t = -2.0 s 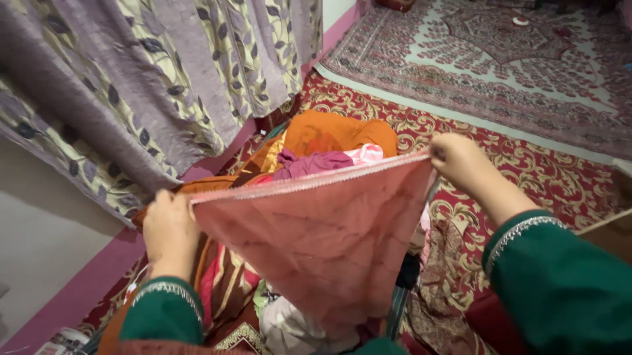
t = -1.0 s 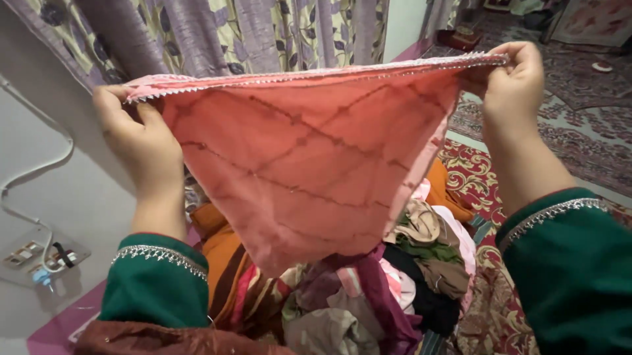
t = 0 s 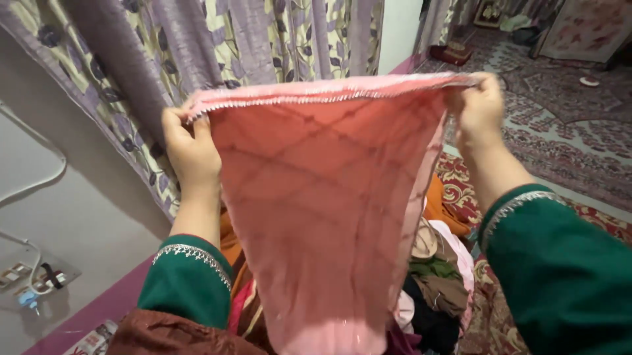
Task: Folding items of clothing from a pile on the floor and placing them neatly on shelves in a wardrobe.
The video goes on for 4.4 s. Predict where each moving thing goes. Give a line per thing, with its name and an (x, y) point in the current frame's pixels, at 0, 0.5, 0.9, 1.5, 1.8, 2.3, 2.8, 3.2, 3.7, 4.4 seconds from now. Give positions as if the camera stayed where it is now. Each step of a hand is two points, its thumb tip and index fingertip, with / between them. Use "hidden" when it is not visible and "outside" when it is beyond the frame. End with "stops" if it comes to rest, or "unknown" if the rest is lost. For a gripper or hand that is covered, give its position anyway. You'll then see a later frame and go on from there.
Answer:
pink embroidered scarf: (321, 207) (376, 199) (369, 260) (377, 294) (377, 293) (383, 301) (368, 271) (357, 253) (365, 246) (359, 272)
left hand: (201, 113)/(194, 117) (225, 186)/(223, 187) (282, 291)/(280, 289) outside outside/(284, 354) outside (295, 306)/(300, 302) (282, 283)/(287, 279) (301, 238)/(302, 235) (332, 307)/(336, 310)
right hand: (462, 88)/(465, 79) (558, 158)/(552, 151) (494, 250)/(491, 254) (490, 307)/(495, 322) (483, 311)/(490, 322) (477, 336)/(481, 344) (455, 296)/(459, 303) (459, 288)/(458, 291) (431, 219)/(427, 221) (416, 308)/(415, 312)

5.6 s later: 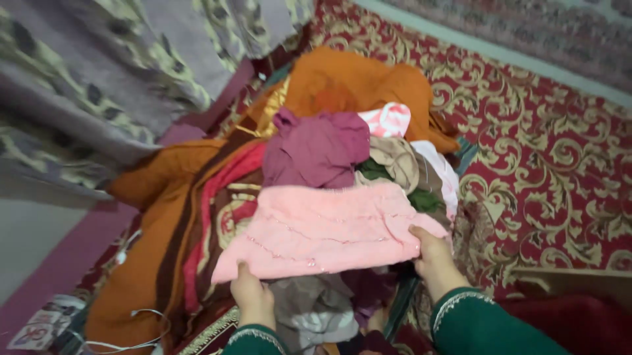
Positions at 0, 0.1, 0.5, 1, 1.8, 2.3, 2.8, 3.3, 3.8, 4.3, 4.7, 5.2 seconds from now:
pink embroidered scarf: (331, 232) (322, 239) (313, 297) (290, 339) (276, 271) (235, 298) (250, 315) (163, 251) (254, 257) (245, 293) (247, 290) (218, 283)
left hand: (240, 260)/(246, 256) (227, 251)/(235, 245) (227, 239)/(238, 231) (239, 265)/(271, 270) (236, 296)/(250, 290) (202, 346)/(148, 266) (140, 253)/(187, 228) (61, 297)/(143, 227) (129, 285)/(157, 265) (207, 284)/(245, 264) (173, 287)/(208, 261) (149, 291)/(187, 269)
right hand: (410, 226)/(415, 217) (408, 216)/(418, 204) (355, 218)/(355, 213) (235, 308)/(243, 279) (283, 218)/(283, 211) (281, 182)/(279, 180) (276, 240)/(269, 239) (300, 238)/(267, 283) (361, 220)/(367, 196) (244, 290)/(215, 262) (279, 237)/(251, 217) (184, 337)/(146, 299)

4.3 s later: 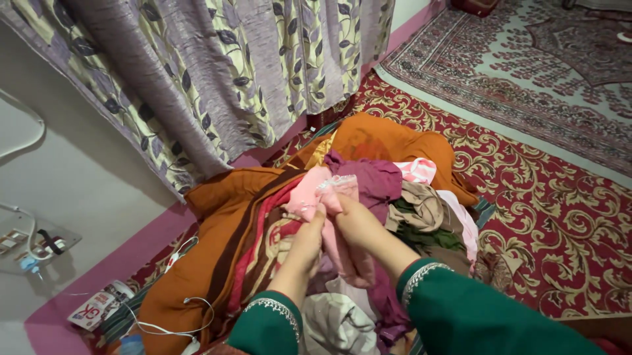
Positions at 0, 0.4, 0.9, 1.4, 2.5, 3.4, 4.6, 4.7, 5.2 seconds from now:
pink embroidered scarf: (338, 222) (338, 221) (332, 204) (337, 250) (334, 254) (345, 217) outside outside hidden
left hand: (320, 209)/(335, 210) (300, 210)/(312, 206) (293, 204)/(304, 205) (281, 206)/(310, 204) (273, 211)/(298, 208) (300, 215)/(308, 204) outside outside outside
right hand: (340, 217)/(322, 202) (364, 189)/(349, 176) (318, 222)/(299, 201) (364, 187)/(362, 178) (383, 191)/(377, 194) (372, 203)/(359, 202) outside outside unknown

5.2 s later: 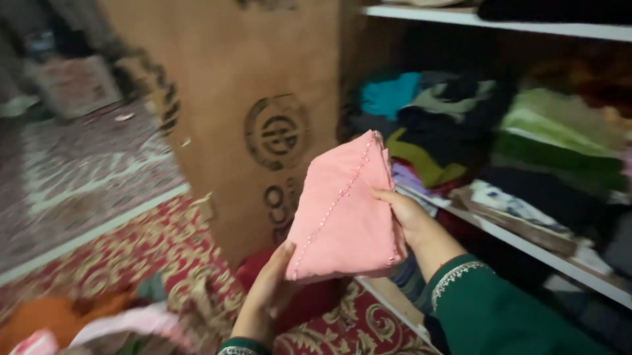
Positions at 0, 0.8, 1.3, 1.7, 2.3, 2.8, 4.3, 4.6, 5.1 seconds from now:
pink embroidered scarf: (346, 212) (337, 145) (377, 98) (408, 69) (419, 71) (446, 59) hidden hidden hidden
left hand: (289, 244)/(308, 235) (293, 165)/(309, 165) (327, 122)/(342, 123) (350, 95)/(361, 103) (379, 83)/(381, 96) (343, 110)/(352, 117) outside outside outside
right hand: (372, 192)/(359, 192) (370, 132)/(364, 133) (407, 87)/(396, 91) (434, 54)/(426, 56) (432, 63)/(435, 57) (385, 77)/(379, 84) outside outside outside

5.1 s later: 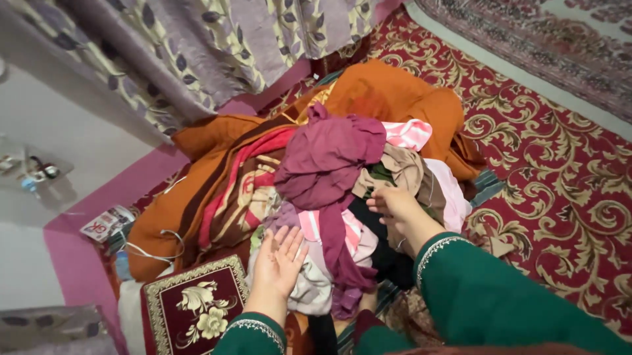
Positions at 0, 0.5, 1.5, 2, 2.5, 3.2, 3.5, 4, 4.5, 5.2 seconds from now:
olive green garment: (381, 177) (381, 177) (381, 177) (405, 193) (386, 177) (270, 92) (252, 90) (233, 136) (200, 175) (243, 183)
left hand: (268, 231)/(288, 226) (314, 178)/(327, 183) (330, 178)/(340, 184) (324, 198)/(334, 205) (305, 215)/(316, 221) (269, 130)/(265, 118) (279, 131)/(281, 126) (207, 111)/(229, 117) (215, 138)/(183, 95) (234, 191)/(243, 150)
right hand: (379, 192)/(373, 195) (377, 180)/(375, 184) (385, 197)/(384, 198) (369, 195)/(369, 193) (367, 179)/(371, 181) (273, 85)/(255, 57) (179, 5)/outside (271, 33)/outside (184, 116)/(163, 80) (265, 140)/(259, 129)

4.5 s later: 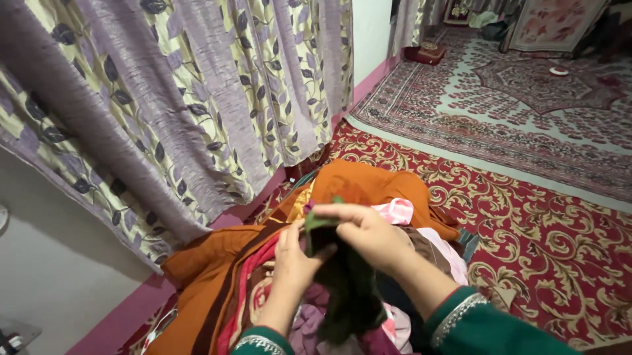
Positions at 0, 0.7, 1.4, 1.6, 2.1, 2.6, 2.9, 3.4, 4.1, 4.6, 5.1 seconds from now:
olive green garment: (344, 276) (368, 276) (350, 294) (354, 297) (351, 301) (344, 306) (351, 305) (292, 305) (328, 315) (345, 281) (331, 310)
left hand: (329, 247)/(302, 219) (366, 284)/(354, 250) (332, 280)/(332, 262) (330, 290)/(333, 283) (343, 294)/(342, 277) (333, 269)/(344, 274) (354, 278)/(362, 268) (270, 261)/(297, 256) (337, 280)/(344, 273) (347, 300)/(324, 261) (329, 276)/(338, 266)
right hand: (341, 228)/(317, 207) (369, 238)/(356, 232) (364, 245)/(356, 235) (360, 250)/(348, 242) (379, 252)/(369, 248) (357, 275)/(351, 278) (351, 269)/(336, 270) (328, 350)/(311, 337) (330, 272)/(313, 278) (340, 259)/(316, 264) (343, 274)/(332, 270)

